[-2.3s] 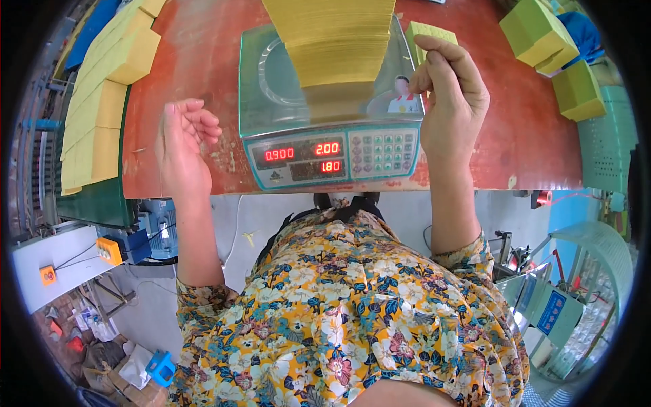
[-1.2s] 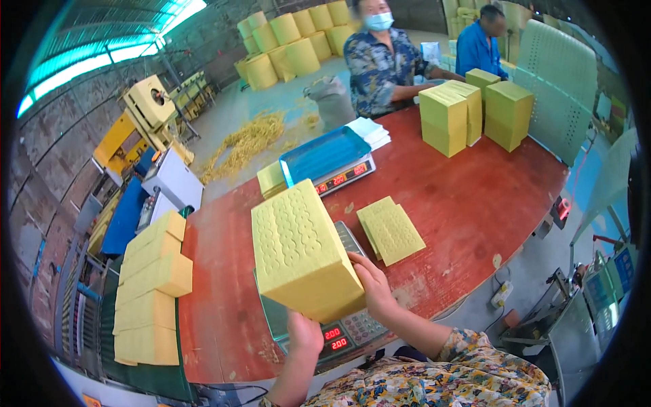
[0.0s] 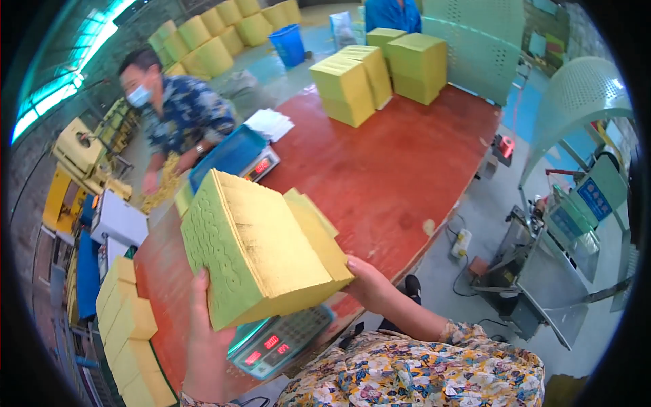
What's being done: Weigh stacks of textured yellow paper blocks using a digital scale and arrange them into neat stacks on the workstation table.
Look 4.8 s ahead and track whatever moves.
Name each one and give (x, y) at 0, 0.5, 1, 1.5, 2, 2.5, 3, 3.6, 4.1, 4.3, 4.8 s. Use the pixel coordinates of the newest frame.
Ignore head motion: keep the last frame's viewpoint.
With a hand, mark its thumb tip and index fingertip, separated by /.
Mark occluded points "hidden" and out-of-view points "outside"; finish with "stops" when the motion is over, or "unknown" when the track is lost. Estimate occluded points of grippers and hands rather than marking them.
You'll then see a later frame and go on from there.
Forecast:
tall yellow paper stack: (262, 252) (395, 129) (409, 91) (403, 92) (402, 88) (399, 88) (390, 85) (397, 85) (392, 81) (404, 81) (404, 81)
tall yellow paper stack: (342, 92) (342, 92) (342, 92) (342, 92) (343, 86) (343, 76) (331, 70) (354, 73) stops
left hand: (195, 270)/(221, 252) (368, 133)/(375, 139) (396, 76)/(393, 91) (352, 122)/(327, 130) (362, 117)/(335, 111) (362, 106)/(334, 103) (346, 104)/(327, 97) (391, 114)/(379, 110) (402, 110)/(389, 103) (441, 159)/(432, 152) (341, 335)/(341, 324)
right hand: (349, 261)/(327, 259) (431, 151)/(416, 157) (431, 121)/(434, 118) (421, 131)/(436, 116) (416, 134)/(432, 111) (414, 133)/(430, 110) (406, 131)/(422, 108) (415, 132)/(424, 113) (412, 126)/(415, 113) (429, 124)/(429, 116) (345, 251)/(335, 249)

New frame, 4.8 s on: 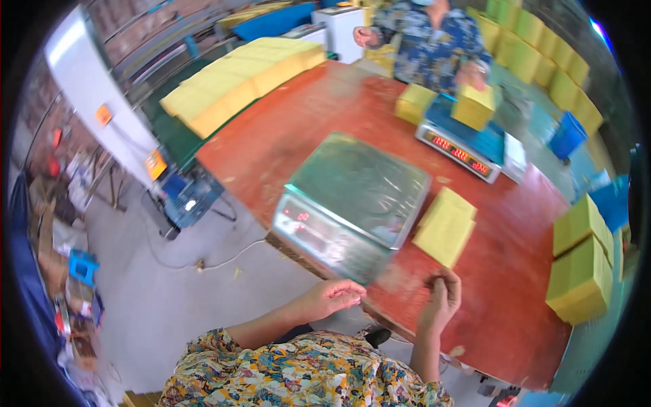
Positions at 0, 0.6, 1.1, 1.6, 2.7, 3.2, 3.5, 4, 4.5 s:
embossed yellow paper block: (212, 114) (212, 114) (212, 114) (212, 114) (212, 114) (212, 114) (212, 114) (212, 114) (278, 160)
left hand: (356, 298)/(365, 294) (162, 188)/(158, 182) (155, 182)/(153, 168) (158, 182)/(158, 169) (160, 179)/(159, 166) (160, 179)/(160, 163) (160, 180)/(159, 164) (152, 177)/(155, 164) (270, 138)/(275, 128)
right hand: (440, 280)/(441, 271) (212, 211)/(207, 206) (164, 176)/(159, 166) (160, 173)/(161, 167) (158, 175)/(162, 168) (158, 175)/(162, 166) (158, 174)/(163, 166) (168, 174)/(171, 160) (272, 157)/(278, 148)

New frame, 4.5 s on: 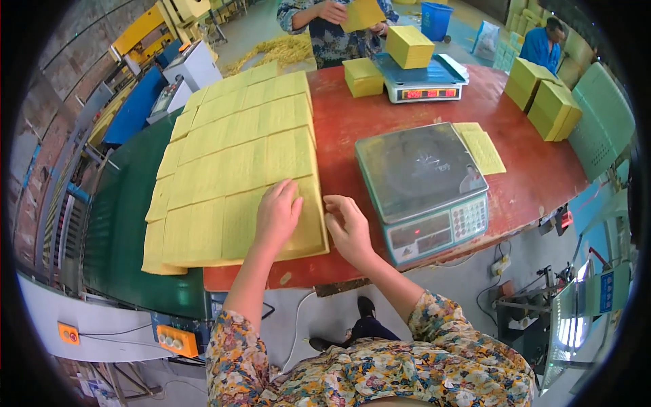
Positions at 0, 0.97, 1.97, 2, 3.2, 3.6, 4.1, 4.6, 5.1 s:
embossed yellow paper block: (302, 218) (327, 263) (444, 145) (443, 145) (442, 164) stops
embossed yellow paper block: (247, 226) (247, 226) (247, 226) (247, 226) (332, 244) (336, 269) (320, 276) (316, 258) (440, 100)
left hand: (298, 200)/(292, 186) (323, 262)/(310, 240) (395, 179)/(409, 177) (392, 186)/(406, 185) (320, 285)/(320, 259) (304, 289)/(322, 279) (303, 296)/(307, 280) (301, 299)/(299, 275) (428, 77)/(422, 87)
right hand: (329, 216)/(328, 202) (359, 278)/(342, 277) (455, 143)/(449, 129) (455, 146)/(449, 131) (332, 226)/(332, 216) (352, 258)/(354, 242) (345, 274)/(352, 258) (410, 234)/(402, 209) (472, 104)/(455, 101)

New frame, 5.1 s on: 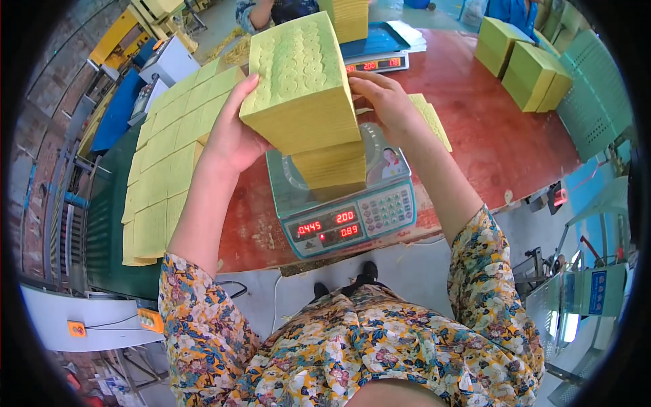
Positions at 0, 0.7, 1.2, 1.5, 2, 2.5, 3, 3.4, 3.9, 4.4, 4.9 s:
embossed yellow paper block: (300, 86) (307, 93) (313, 92) (305, 97) (312, 95) (320, 104) stops
thin bunch of yellow paper sheets: (435, 126) (435, 126) (435, 126) (435, 126) (435, 126) (435, 126) (435, 126) (435, 126) (433, 127) (448, 177) (427, 172)
left hand: (254, 75)/(278, 78) (266, 80)/(283, 87) (264, 82)/(286, 94) (246, 109)/(264, 104) (288, 122)/(295, 117) (279, 274)/(293, 269) (293, 303)/(306, 301) (326, 297)/(337, 296) (432, 156)/(436, 138) (446, 205)/(448, 188) (383, 196)/(385, 201)
right hand: (351, 79)/(342, 78) (355, 90)/(343, 89) (355, 94)/(346, 92) (365, 98)/(354, 92) (362, 95)/(346, 90) (383, 262)/(374, 255) (358, 305)/(349, 300) (375, 293)/(365, 289) (448, 237)/(438, 233) (461, 182)/(448, 179) (459, 186)/(443, 160)

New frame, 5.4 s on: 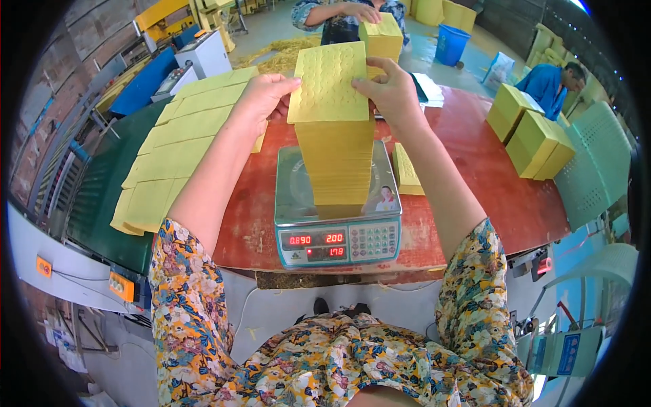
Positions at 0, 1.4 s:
thin bunch of yellow paper sheets: (330, 82) (338, 95)
left hand: (303, 78)/(291, 92) (250, 223)/(259, 224)
right hand: (355, 83)/(364, 64) (396, 226)/(396, 212)

